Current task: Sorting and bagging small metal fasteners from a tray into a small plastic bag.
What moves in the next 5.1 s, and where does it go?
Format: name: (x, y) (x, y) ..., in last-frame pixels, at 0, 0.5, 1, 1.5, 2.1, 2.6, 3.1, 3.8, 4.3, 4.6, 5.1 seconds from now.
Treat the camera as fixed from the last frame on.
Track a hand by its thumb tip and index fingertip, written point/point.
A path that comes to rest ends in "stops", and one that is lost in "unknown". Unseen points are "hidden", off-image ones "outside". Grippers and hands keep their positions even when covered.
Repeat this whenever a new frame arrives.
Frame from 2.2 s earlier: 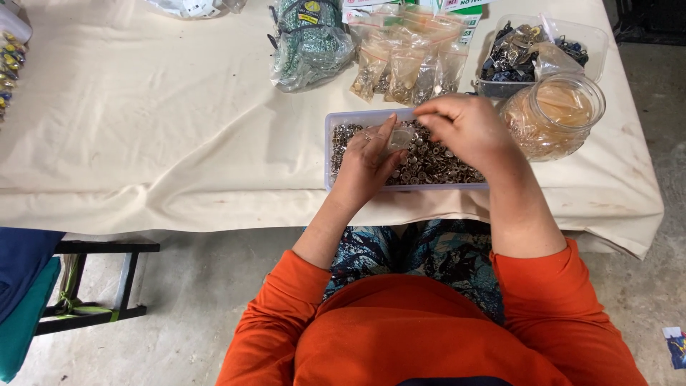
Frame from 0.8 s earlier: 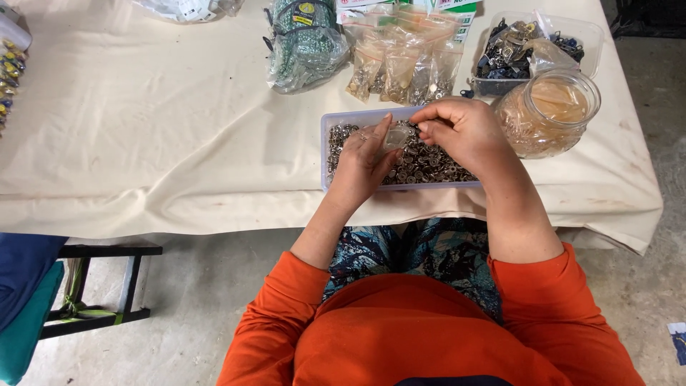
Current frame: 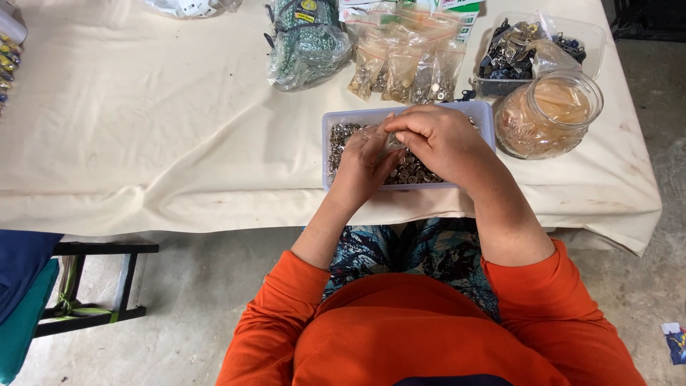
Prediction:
small clear zip bag: (393, 142) (400, 134) (438, 138) (460, 141) (425, 170) (445, 61) (426, 72) (438, 57) stops
small clear zip bag: hidden hidden hidden hidden hidden hidden hidden hidden hidden (557, 103) (578, 84)
left hand: (403, 150)/(393, 116) (403, 156)/(389, 109) (427, 166)/(438, 143) (449, 177)/(450, 167) (432, 197)/(430, 179) (413, 217)/(428, 208) (409, 215)/(424, 210) (411, 210)/(426, 203) (414, 213)/(429, 205) (417, 212)/(431, 204) (420, 222)/(433, 216)
right hand: (398, 130)/(389, 131) (415, 136)/(411, 139) (432, 124)/(430, 117) (456, 136)/(452, 136) (434, 173)/(431, 161) (468, 59)/(459, 53) (437, 77)/(446, 47) (408, 73)/(420, 89) (513, 82)/(510, 74) (549, 108)/(563, 98) (602, 89)/(596, 86)

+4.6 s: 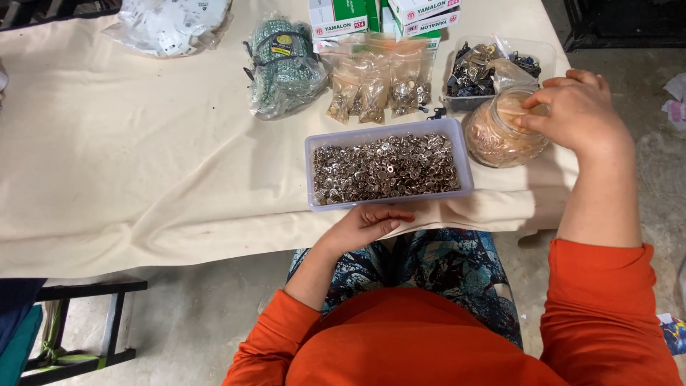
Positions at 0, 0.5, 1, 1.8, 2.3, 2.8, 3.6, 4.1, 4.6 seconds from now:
small clear zip bag: (519, 114) (532, 96) (417, 177) (413, 174) (402, 178) (394, 189) (400, 213) (404, 241) (395, 242)
left hand: (400, 225)/(413, 216) (404, 234)/(416, 227) (412, 185)/(417, 166) (376, 182)/(366, 153) (403, 198)/(405, 160) (403, 182)/(410, 181) (403, 203)/(424, 211) (407, 255)/(418, 226) (410, 264)/(418, 229)
right hand: (512, 118)/(524, 109) (554, 99)/(548, 97) (435, 174)/(418, 178) (445, 166)/(437, 165) (439, 190)/(402, 172) (428, 197)/(417, 180) (401, 215)/(398, 210) (406, 263)/(393, 247) (394, 260)/(412, 265)

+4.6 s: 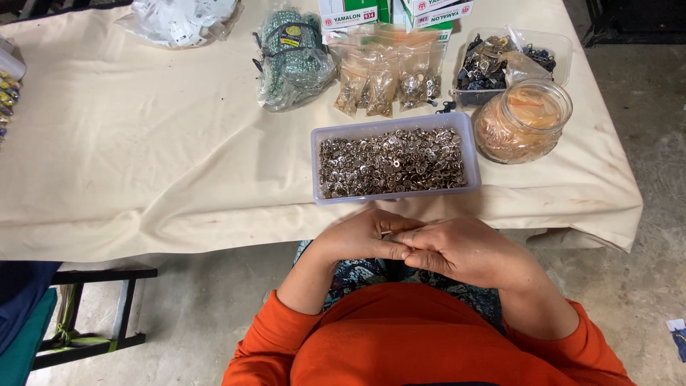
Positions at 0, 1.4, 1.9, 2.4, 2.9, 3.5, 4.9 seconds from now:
small clear zip bag: (399, 237) (335, 158) (368, 148) (376, 151) (376, 152) (375, 151) (369, 150)
left hand: (413, 260)/(422, 225) (342, 163)/(335, 136) (383, 158)/(370, 128) (391, 165)/(380, 133) (391, 162)/(381, 132) (391, 161)/(379, 132) (384, 159)/(374, 132)
right hand: (396, 255)/(415, 260) (394, 150)/(395, 154) (415, 153)/(410, 146) (416, 142)/(408, 137) (390, 141)/(381, 138) (388, 140)/(379, 137) (410, 143)/(402, 141)

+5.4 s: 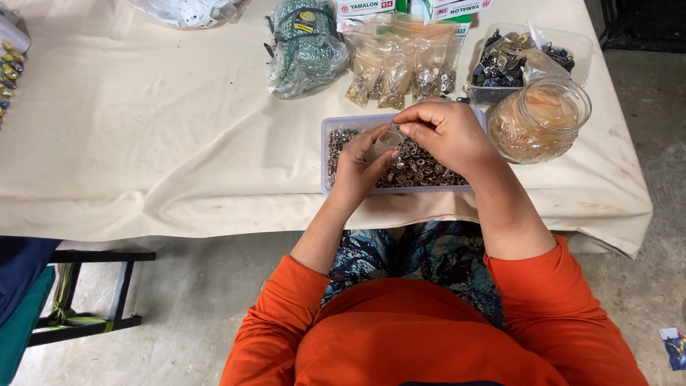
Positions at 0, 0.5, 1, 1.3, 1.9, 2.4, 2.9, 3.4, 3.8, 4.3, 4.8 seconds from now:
right hand: (403, 125)/(395, 121) (421, 150)/(412, 143) (420, 150)/(416, 143) (426, 130)/(420, 123) (399, 123)/(392, 119) (403, 122)/(394, 121) (428, 156)/(427, 146) (428, 134)/(422, 129) (410, 134)/(404, 128) (398, 123)/(391, 119) (399, 126)/(388, 124)

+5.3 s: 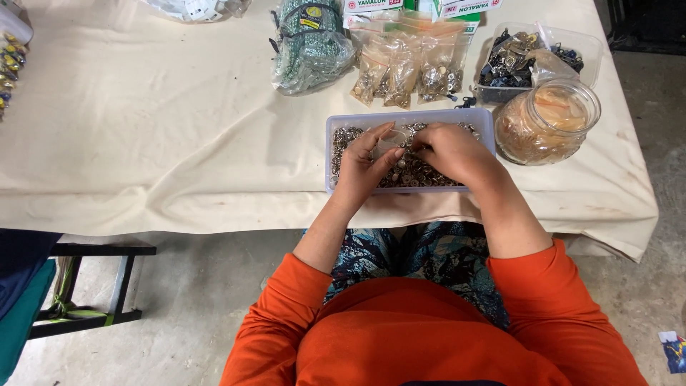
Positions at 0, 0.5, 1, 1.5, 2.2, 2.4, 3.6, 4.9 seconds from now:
right hand: (420, 154)/(415, 145) (435, 122)/(421, 121) (407, 125)/(394, 124) (423, 158)/(418, 145) (428, 130)/(419, 130) (414, 124)/(405, 119) (429, 145)/(421, 141) (425, 153)/(415, 142)

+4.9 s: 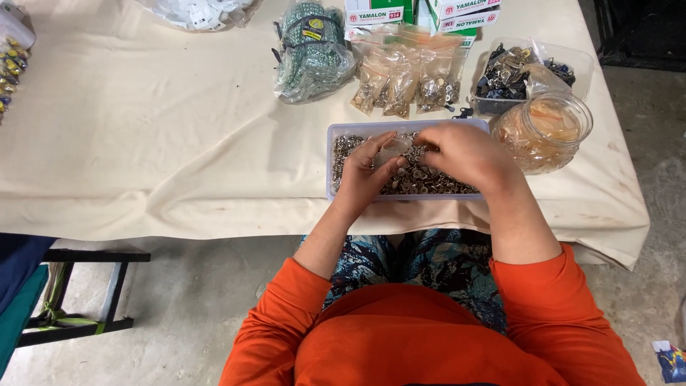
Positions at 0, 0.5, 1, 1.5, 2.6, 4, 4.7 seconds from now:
right hand: (425, 160)/(415, 149) (413, 178)/(408, 161) (428, 144)/(419, 145) (405, 139)/(394, 133) (437, 139)/(430, 137) (425, 178)/(418, 159) (435, 133)/(430, 136)

